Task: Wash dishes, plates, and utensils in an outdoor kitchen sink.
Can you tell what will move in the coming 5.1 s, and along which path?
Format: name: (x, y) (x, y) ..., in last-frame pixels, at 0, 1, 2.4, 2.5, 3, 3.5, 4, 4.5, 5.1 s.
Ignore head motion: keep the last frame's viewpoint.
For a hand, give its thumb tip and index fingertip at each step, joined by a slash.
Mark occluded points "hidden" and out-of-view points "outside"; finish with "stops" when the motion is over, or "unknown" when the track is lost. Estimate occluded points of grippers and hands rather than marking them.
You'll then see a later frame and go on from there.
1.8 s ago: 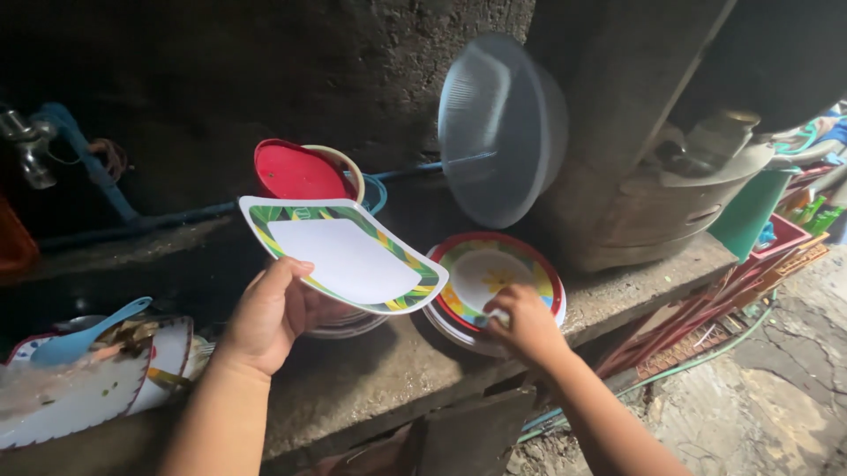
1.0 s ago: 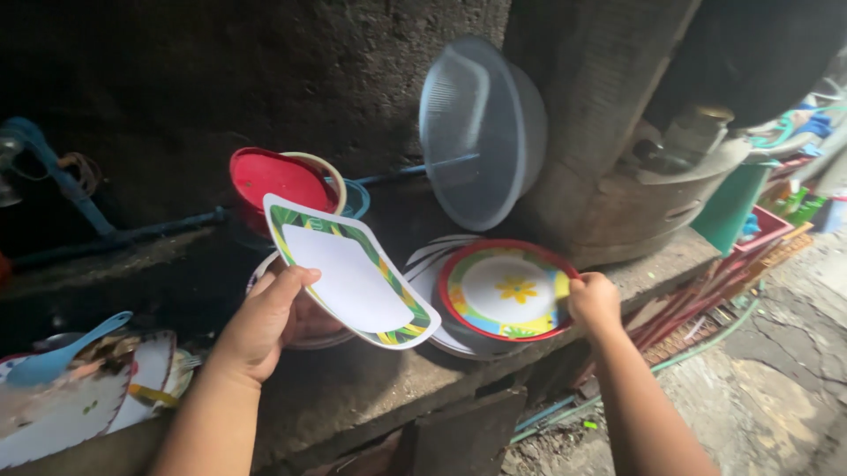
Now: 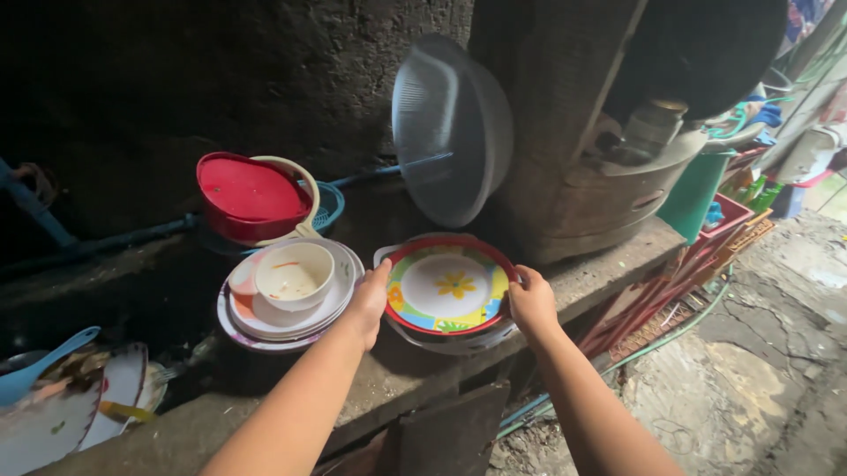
square white plate with blue drops and red rim: (119, 390) (119, 390) (119, 390) (127, 375) (136, 372) (106, 364) (111, 322) (123, 325) (100, 328)
square white plate with blue drops and red rim: (46, 426) (46, 426) (10, 405) (1, 401) outside outside outside outside outside
left hand: (387, 259)/(372, 271) (122, 291)/(138, 273) (85, 376)/(89, 373) (81, 378)/(87, 375) (84, 379)/(88, 374) (80, 377)/(81, 367) (89, 375)/(89, 366) (86, 354)/(105, 361) (77, 345)/(106, 354)
right hand: (513, 283)/(518, 266) (203, 304)/(177, 296) (194, 369)/(189, 366) (172, 374)/(177, 368) (166, 387)/(191, 353) (147, 362)/(172, 347) (202, 301)/(210, 288) (145, 281)/(156, 287) (117, 312)/(147, 271)

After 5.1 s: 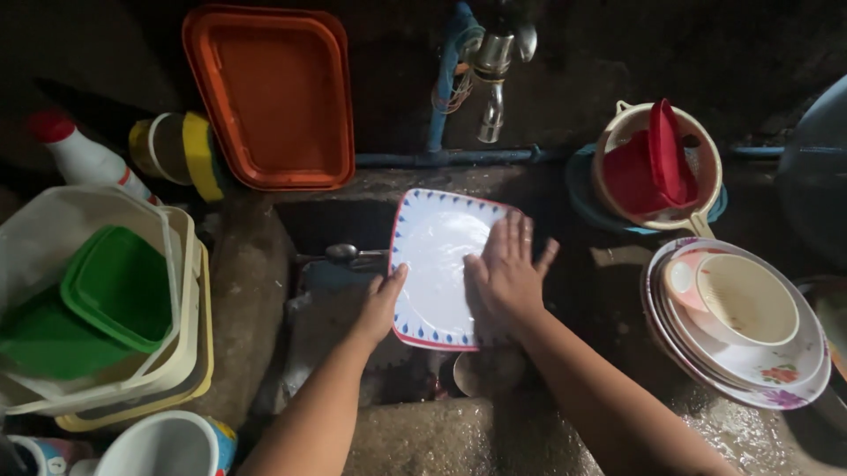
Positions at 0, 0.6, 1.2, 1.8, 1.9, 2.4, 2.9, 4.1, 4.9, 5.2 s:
square white plate with blue drops and red rim: (450, 270) (419, 250) (456, 260) (476, 250) (460, 269) (500, 272) (637, 280) outside outside outside
left hand: (403, 270)/(411, 282) (378, 277)/(382, 266) (406, 289)/(404, 294) (459, 311)/(446, 294) (487, 325)/(472, 260) (395, 259)/(370, 232) (511, 217)/(547, 244) outside/(810, 345) (804, 393)/(753, 332) (838, 405)/(803, 343)
right hand: (468, 258)/(495, 220) (430, 308)/(443, 263) (460, 281)/(470, 242) (463, 259)/(453, 255) (489, 262)/(475, 258) (576, 253)/(556, 239) (653, 350)/(649, 323) outside outside outside

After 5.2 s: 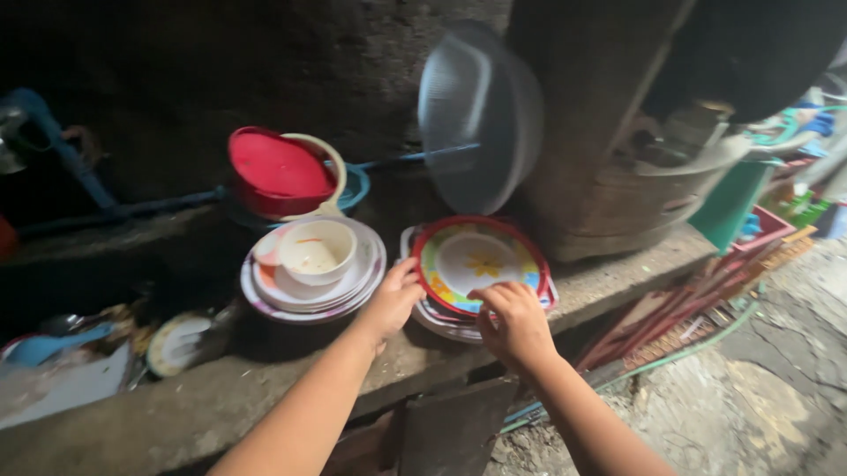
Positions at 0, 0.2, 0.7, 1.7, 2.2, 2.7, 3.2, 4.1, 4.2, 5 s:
square white plate with blue drops and red rim: (66, 381) (66, 381) (66, 381) (101, 378) (67, 319) outside (43, 287) outside outside (214, 247)
left hand: (420, 292)/(412, 260) (380, 266)/(393, 253) (157, 323)/(169, 312) (187, 392)/(188, 380) (131, 323)/(121, 329) outside (40, 317)/(90, 313) (43, 307)/(72, 303) (29, 298)/(62, 291) (256, 272)/(257, 251)
right hand: (483, 313)/(473, 297) (431, 295)/(418, 278) (240, 305)/(221, 292) (242, 303)/(239, 298) (226, 309)/(226, 303) (137, 269)/(154, 243) (18, 354)/(4, 330) (166, 298)/(148, 266) (170, 283)/(158, 252) (455, 310)/(451, 302)

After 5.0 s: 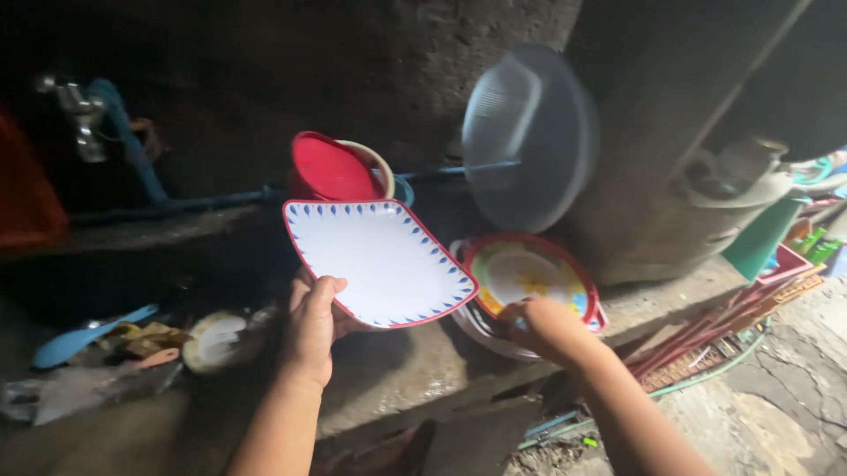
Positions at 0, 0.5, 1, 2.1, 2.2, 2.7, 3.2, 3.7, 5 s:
round red-rimmed plate with yellow flower: (529, 280) (548, 287) (564, 284) (537, 291) (532, 292) (514, 295) (521, 295) stops
square white plate with blue drops and red rim: (375, 262) (587, 289) (614, 302) (744, 364) (744, 364) (744, 364) (744, 364) hidden hidden
small saucer with yellow patterned rim: (216, 341) (216, 341) (216, 341) (216, 341) (216, 341) (216, 341) (216, 341) (216, 341) (233, 324)
left hand: (337, 280)/(333, 258) (362, 282)/(351, 264) (413, 277)/(408, 259) (497, 292)/(476, 268) (492, 301)/(456, 274) (484, 327)/(442, 292) (455, 316)/(452, 297) (199, 323)/(211, 308) (215, 318)/(211, 331)
right hand: (508, 331)/(502, 323) (533, 338)/(532, 329) (592, 331)/(585, 316) (602, 313)/(609, 297) (594, 315)/(591, 300) (576, 309)/(569, 291) (518, 275)/(510, 254) (318, 302)/(298, 291) (247, 309)/(253, 296)

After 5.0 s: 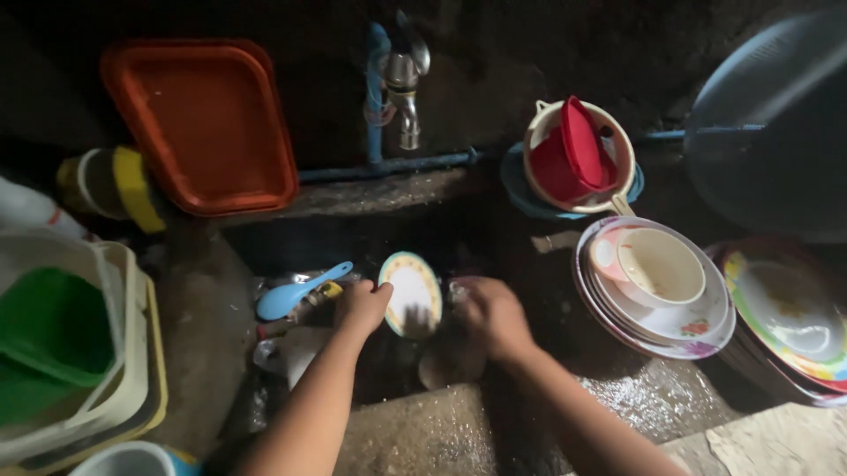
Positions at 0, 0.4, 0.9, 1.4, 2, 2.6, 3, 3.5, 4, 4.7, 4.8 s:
small saucer with yellow patterned rim: (409, 295) (386, 263) (393, 233) (660, 247) (757, 297) (781, 294) stops
metal spoon: hidden (385, 338) (385, 338) hidden hidden hidden hidden hidden (395, 284) (428, 271) (407, 271)
left hand: (389, 286)/(378, 296) (352, 273)/(351, 274) (362, 254)/(367, 253) (618, 253)/(622, 262) (745, 288)/(710, 268) (590, 254)/(597, 239) (384, 281)/(396, 275) (385, 281)/(388, 278) (378, 303)/(375, 304) (410, 289)/(415, 286) (388, 291)/(393, 290)
right hand: (463, 296)/(462, 279) (382, 300)/(377, 254) (510, 264)/(518, 228) (754, 289)/(738, 257) (783, 305)/(792, 275) (788, 304)/(797, 273) (529, 297)/(531, 249) (485, 277)/(489, 244) (479, 288)/(476, 265) (454, 262)/(448, 254) (440, 254)/(433, 255)

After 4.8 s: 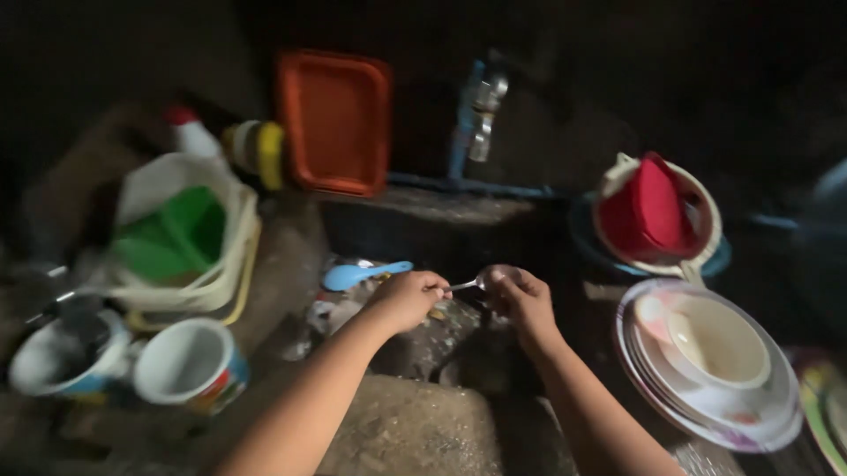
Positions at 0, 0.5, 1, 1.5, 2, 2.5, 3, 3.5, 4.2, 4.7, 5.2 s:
metal spoon: (463, 284) (286, 229) (214, 244) (203, 329) stops
small round metal dish with pink rim: (481, 383) (481, 383) (481, 383) (481, 383) (481, 383) (481, 383) (481, 383) (473, 369) (457, 283) (440, 290) (430, 330)
left hand: (441, 294)/(446, 295) (268, 267)/(263, 244) (209, 294)/(202, 276) (325, 260)/(320, 237) (472, 349)/(470, 338) (461, 369)/(460, 364) (463, 350)/(462, 342) (459, 355)/(453, 347) (450, 288)/(452, 279) (419, 279)/(418, 275) (404, 316)/(385, 304)
right hand: (496, 274)/(489, 275) (338, 280)/(326, 279) (350, 302)/(337, 292) (470, 279)/(463, 273) (546, 329)/(543, 317) (548, 337)/(548, 325) (516, 368)/(514, 365) (517, 366)/(515, 366) (508, 342)/(509, 351) (498, 343)/(496, 330) (460, 319)/(458, 301)

